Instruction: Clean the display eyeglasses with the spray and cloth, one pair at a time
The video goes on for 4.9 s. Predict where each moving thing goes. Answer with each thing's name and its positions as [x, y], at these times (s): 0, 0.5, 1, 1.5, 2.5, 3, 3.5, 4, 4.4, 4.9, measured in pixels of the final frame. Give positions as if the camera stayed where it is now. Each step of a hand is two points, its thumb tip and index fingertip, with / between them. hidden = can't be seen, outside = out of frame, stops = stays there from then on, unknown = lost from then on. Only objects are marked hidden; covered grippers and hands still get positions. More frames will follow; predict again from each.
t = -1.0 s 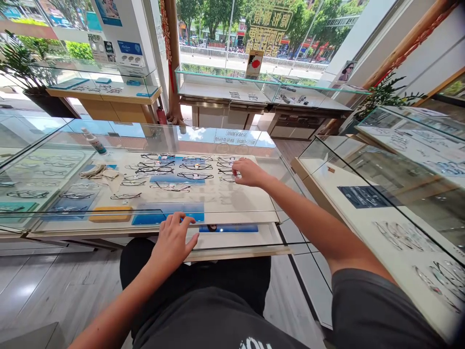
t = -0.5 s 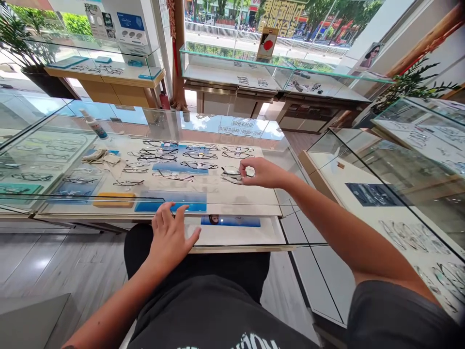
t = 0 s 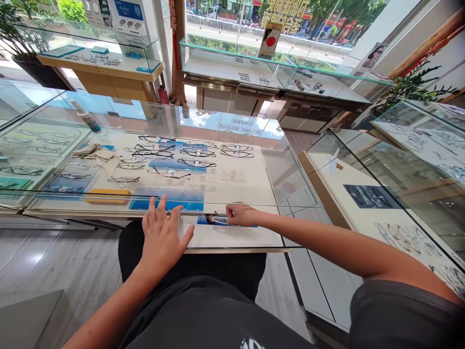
two thin-framed eyeglasses, one dark and one pale: [220, 219] [219, 194] [220, 195] [221, 190] stops
two thin metal-framed eyeglasses: [237, 151] [237, 151] [237, 151] [237, 151] [237, 151] [237, 151] [237, 151] [231, 150] [231, 154] [225, 227]
left hand: [188, 223]/[180, 208] [187, 221]/[174, 199] stops
right hand: [232, 222]/[232, 218] [221, 196]/[222, 193] [225, 199]/[224, 197] [226, 197]/[224, 192] [226, 199]/[227, 200] [219, 213]/[214, 214] [236, 178]/[236, 181] [238, 153]/[237, 155] [240, 154]/[238, 159] [238, 224]/[237, 227]

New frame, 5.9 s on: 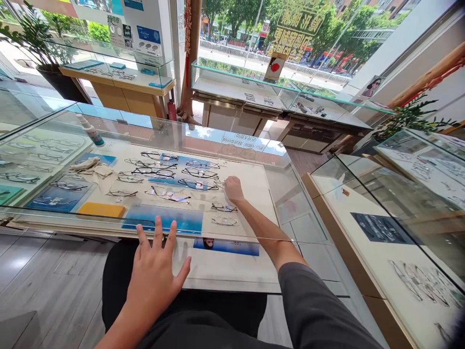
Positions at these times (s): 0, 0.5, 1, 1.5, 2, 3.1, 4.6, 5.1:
two thin metal-framed eyeglasses: [219, 185] [223, 175] [222, 184] [221, 189] [221, 189] stops
rimless eyeglasses with tag: [168, 196] [168, 196] [168, 196] [168, 196] [168, 196] [168, 196] [155, 245] [171, 230]
left hand: [183, 253]/[174, 223] [182, 253]/[173, 223] [182, 252]/[173, 223] [183, 252]/[174, 222] [183, 251]/[174, 222] [139, 242]/[130, 242] [155, 267]/[156, 267] [159, 269]/[155, 270]
right hand: [220, 187]/[222, 181] [223, 183]/[224, 177] [222, 188]/[223, 182] [221, 194]/[222, 187] [222, 195]/[223, 188] [193, 270]/[207, 275] [173, 240]/[178, 245] [182, 230]/[184, 233]

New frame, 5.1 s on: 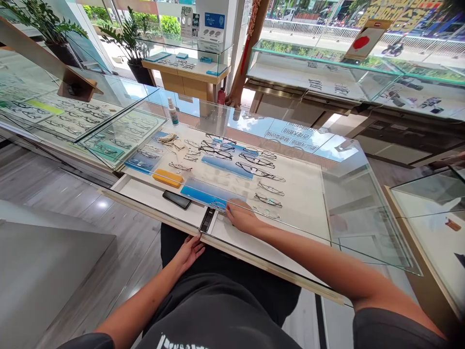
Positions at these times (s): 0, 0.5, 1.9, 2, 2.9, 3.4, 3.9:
rimless eyeglasses with tag: [219, 206] [208, 194] [213, 197] stops
two dark-rimmed eyeglasses: [254, 164] [254, 164] [247, 161] [246, 160] [232, 222] [217, 184] [234, 177]
right hand: [227, 209]/[227, 212] [217, 196]/[216, 197] [254, 168]/[255, 169] [254, 166]/[254, 169] [242, 224]/[242, 223] [223, 188]/[221, 189] [235, 177]/[236, 172]

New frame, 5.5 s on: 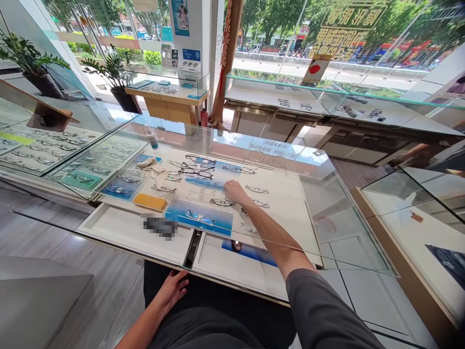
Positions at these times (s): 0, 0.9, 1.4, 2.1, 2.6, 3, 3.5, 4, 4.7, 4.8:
thin wire-framed eyeglasses: [239, 170] [239, 170] [239, 170] [239, 170] [232, 169] [210, 248] [222, 206] [223, 177] [229, 173] [229, 173]
left hand: [190, 270]/[181, 268] [189, 269]/[182, 268] [189, 268]/[182, 267] [192, 267]/[186, 263] [194, 268]/[187, 259] [191, 267]/[188, 260] [190, 269]/[186, 263] [189, 270]/[183, 265] [185, 267]/[182, 264] [184, 266]/[180, 263]
right hand: [222, 194]/[222, 188] [226, 189]/[228, 183] [214, 195]/[213, 194] [210, 227]/[202, 232] [236, 175]/[234, 173] [220, 262]/[211, 245] [216, 231]/[219, 213] [219, 186]/[222, 177] [226, 178]/[225, 176] [225, 179]/[225, 177]

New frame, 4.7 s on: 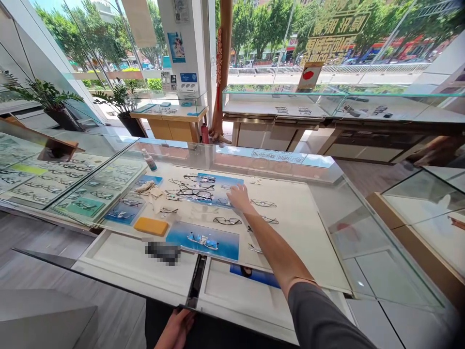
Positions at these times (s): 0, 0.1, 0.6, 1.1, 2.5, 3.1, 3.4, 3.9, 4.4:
black full-rim eyeglasses: [195, 194] [195, 194] [195, 194] [195, 194] [200, 240] [193, 209] [197, 209] [192, 212] [198, 212]
left hand: [191, 299]/[188, 293] [190, 298]/[186, 292] [196, 296]/[188, 287] [192, 329]/[190, 308] [123, 252]/[128, 245] stops
right hand: [229, 193]/[229, 191] [228, 194]/[228, 191] [192, 231]/[188, 226] [187, 259]/[183, 257] [201, 261]/[203, 250] [191, 217]/[196, 217] [194, 212]/[198, 209] [186, 221]/[190, 221] [174, 265]/[174, 284]

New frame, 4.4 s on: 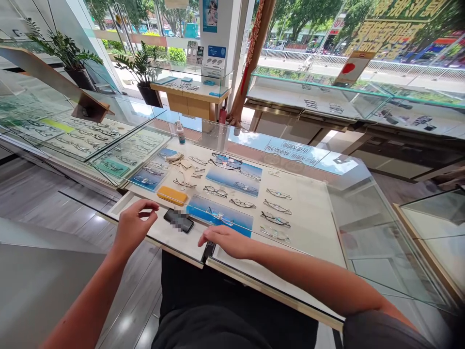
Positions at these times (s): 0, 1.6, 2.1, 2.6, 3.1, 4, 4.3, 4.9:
two slim dark eyeglasses with tags: [226, 161] hidden [208, 206] [214, 177] [219, 169] [221, 170] [221, 170] [225, 171]

